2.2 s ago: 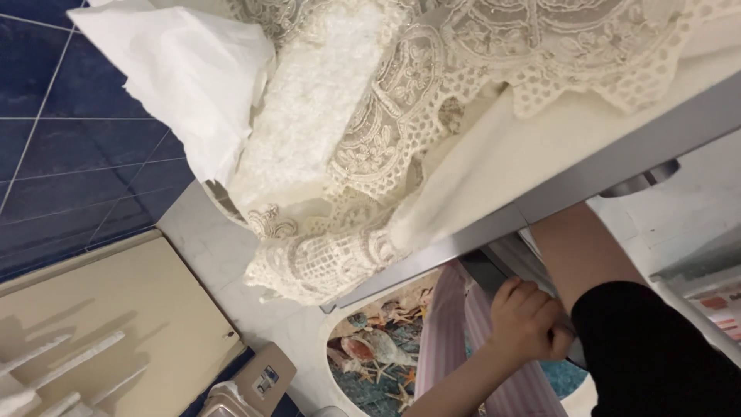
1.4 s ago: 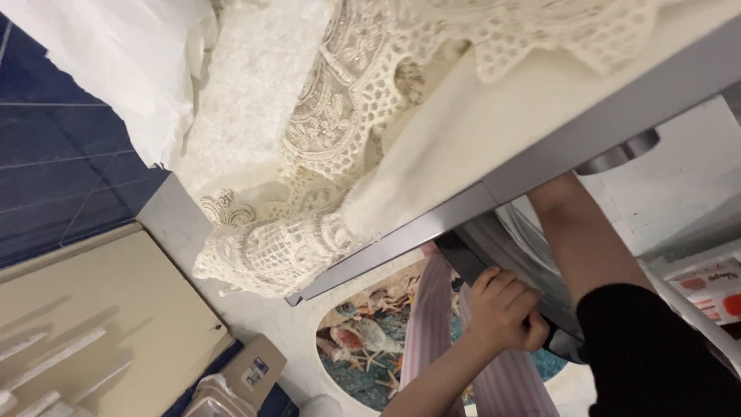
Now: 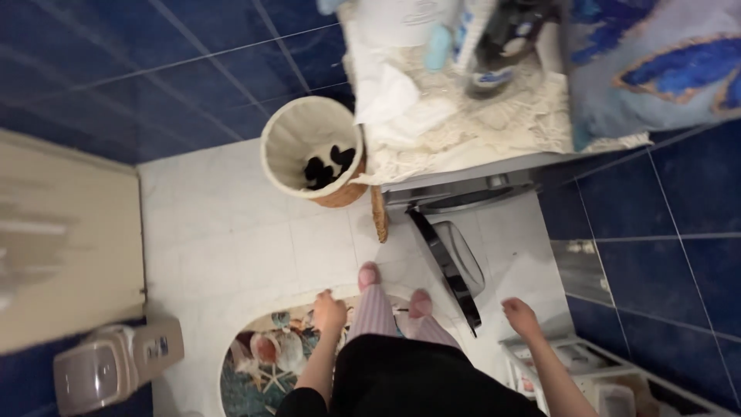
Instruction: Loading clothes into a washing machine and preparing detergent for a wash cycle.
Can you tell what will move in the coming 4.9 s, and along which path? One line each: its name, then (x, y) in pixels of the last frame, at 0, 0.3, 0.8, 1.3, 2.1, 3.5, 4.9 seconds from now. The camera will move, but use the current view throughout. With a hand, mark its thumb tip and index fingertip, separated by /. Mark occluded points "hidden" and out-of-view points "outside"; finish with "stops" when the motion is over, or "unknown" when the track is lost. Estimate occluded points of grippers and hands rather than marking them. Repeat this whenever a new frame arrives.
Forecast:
black sock with orange pattern: hidden hidden hidden hidden hidden (368, 228) (230, 290)
plain black sock: (315, 173) (315, 173) (315, 173) (315, 173) (329, 180) (362, 184) (203, 269)
left hand: (337, 299)/(330, 289) (307, 304)/(296, 306) (259, 261)/(255, 251) (280, 252)/(277, 243) (279, 238)/(275, 230) (342, 176)/(341, 165) (193, 282)/(168, 273)
right hand: (502, 304)/(502, 300) (428, 249)/(429, 245) (311, 245)/(323, 248) (320, 191)/(324, 188) (327, 180)/(327, 178) (374, 200)/(373, 181) (228, 269)/(225, 260)

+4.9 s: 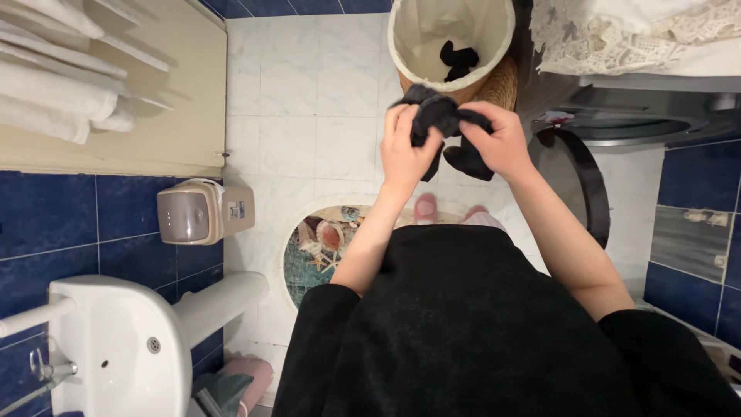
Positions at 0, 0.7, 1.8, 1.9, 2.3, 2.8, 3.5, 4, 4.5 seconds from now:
black sock with orange pattern: (469, 145) (619, 151) outside (670, 140) (610, 202) (605, 170) hidden hidden hidden
plain black sock: (430, 118) (402, 115) (433, 111) (427, 113) (443, 137) (485, 130) (549, 130) (533, 136) (490, 155)
left hand: (431, 126)/(416, 106) (362, 98)/(374, 100) (392, 103)/(397, 113) (402, 109)/(405, 122) (452, 127)/(450, 126) (483, 126)/(474, 106) (530, 140)/(532, 147) (515, 156)/(507, 154) (496, 180)/(493, 174)
right hand: (465, 123)/(462, 111) (659, 105)/(659, 99) (638, 144)/(650, 133) (587, 173)/(600, 168) (585, 180)/(581, 180) (614, 170)/(606, 167) (526, 177)/(537, 148) (536, 157)/(547, 149) (513, 168)/(521, 165)

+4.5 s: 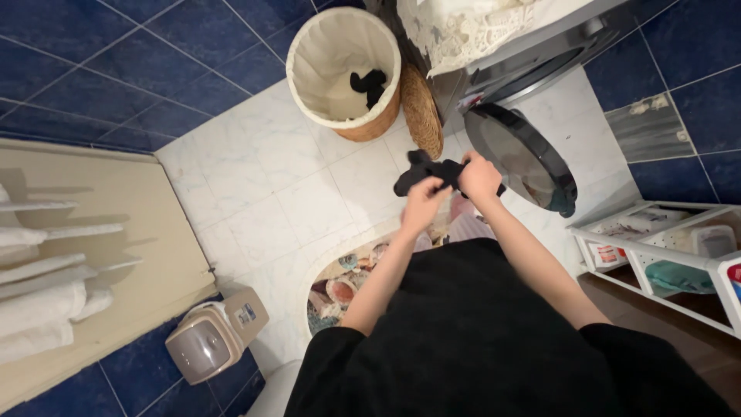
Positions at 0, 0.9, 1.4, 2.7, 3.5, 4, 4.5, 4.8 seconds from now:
black sock with orange pattern: hidden hidden hidden hidden (592, 122) (507, 177) (500, 151) (538, 107)
plain black sock: (428, 173) (413, 166) (455, 160) (583, 153) (430, 105) (349, 109) (391, 152) (418, 165)
left hand: (447, 188)/(442, 183) (433, 183)/(428, 177) (470, 156)/(474, 147) (555, 132)/(569, 124) (365, 96)/(379, 88) (241, 106)/(258, 90) (367, 111)/(358, 109) (412, 121)/(413, 115)
right hand: (458, 167)/(463, 161) (443, 175)/(441, 168) (485, 150)/(491, 133) (627, 128)/(597, 149) (565, 90)/(568, 86) (532, 106)/(516, 107) (558, 70)/(545, 78) (586, 10)/(575, 24)

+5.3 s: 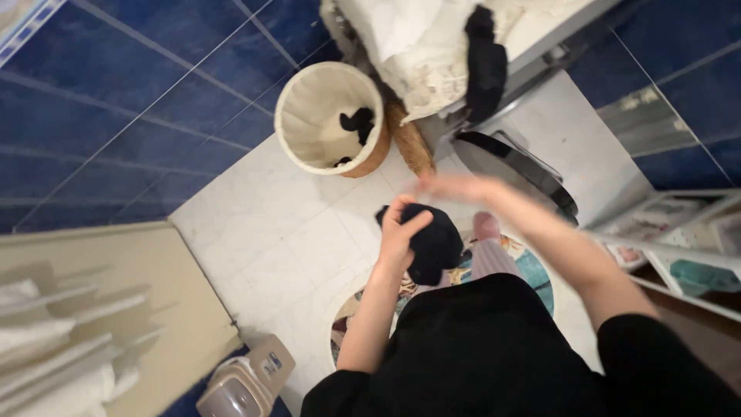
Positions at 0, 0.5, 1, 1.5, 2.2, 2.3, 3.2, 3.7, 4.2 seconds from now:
black sock with orange pattern: (485, 67) (485, 67) (485, 67) (485, 67) (506, 36) (504, 37) (447, 191) (420, 203) (415, 207)
plain black sock: (431, 243) (524, 205) (549, 132) hidden hidden hidden hidden hidden hidden
left hand: (429, 214)/(418, 204) (515, 159)/(504, 159) (568, 160)/(544, 137) (573, 187)/(552, 167) (525, 45)/(491, 30) (514, 35)/(480, 26) (435, 202)/(433, 199) (386, 221)/(386, 223) (383, 212)/(383, 221)
right hand: (430, 172)/(434, 177) (516, 203)/(501, 195) (554, 106)/(543, 104) (491, 97)/(490, 91) (576, 141)/(573, 127) (588, 140)/(586, 129) (479, 147)/(473, 147) (447, 159)/(436, 152) (456, 193)/(445, 201)

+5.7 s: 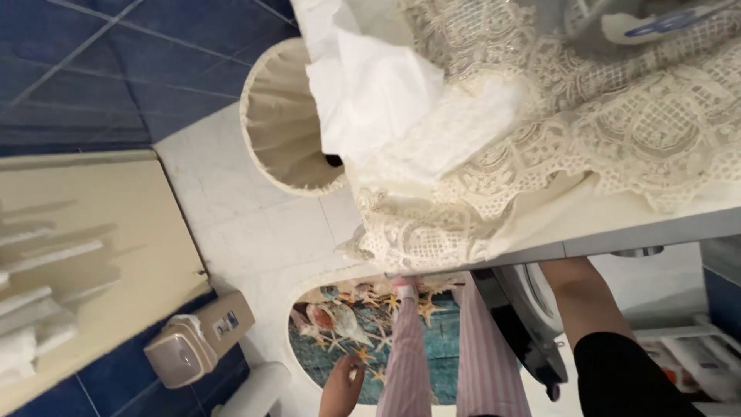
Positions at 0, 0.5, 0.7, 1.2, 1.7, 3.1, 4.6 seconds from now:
wicker laundry basket with cream liner: (289, 119) (289, 119) (289, 119) (289, 119) (322, 133) (190, 318) outside
bunch of black socks: (357, 138) (357, 138) (357, 138) (357, 138) (357, 138) (357, 138) (363, 267)
left hand: (360, 366)/(357, 361) (343, 388)/(338, 379) (320, 375)/(316, 365) (266, 347)/(262, 337) (269, 357)/(266, 349) (226, 382)/(233, 367) outside
right hand: (483, 198)/(489, 180) (569, 268)/(568, 249) (569, 306)/(572, 297) (381, 252)/(388, 252) (383, 183)/(395, 189) (271, 353)/(282, 333) (306, 332)/(287, 311)

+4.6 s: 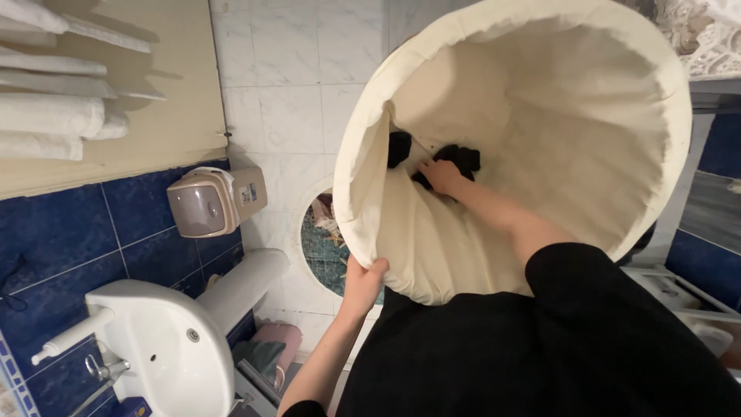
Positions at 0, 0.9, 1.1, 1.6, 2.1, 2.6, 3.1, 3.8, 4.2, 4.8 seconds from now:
wicker laundry basket with cream liner: (509, 151) (476, 109) (462, 71) (469, 28) (502, 8) (500, 16) (486, 7) (486, 7) (486, 7) hidden
round wicker lid: (543, 86) (543, 86) (543, 86) (543, 86) (543, 86) (543, 86) (552, 68) (516, 97) (464, 118) outside
bunch of black socks: (446, 162) (474, 109) (586, 144) (529, 228) (509, 232) (506, 238) (510, 246) (508, 257) (509, 261) (501, 257)
left hand: (383, 262)/(380, 235) (401, 198)/(397, 179) (411, 162)/(403, 145) (439, 84)/(427, 81) (464, 78)/(455, 72) (464, 84)/(453, 82) (549, 123)/(533, 118) (491, 134)/(484, 132) (401, 164)/(404, 160) (455, 73)/(457, 66)
right hand: (433, 184)/(417, 162) (499, 121)/(497, 86) (632, 155)/(631, 122) (558, 206)/(572, 194) (528, 213)/(545, 207) (523, 219)/(539, 213) (527, 236)/(539, 233) (524, 244)/(538, 237) (526, 245)/(540, 230) (518, 240)/(532, 224)

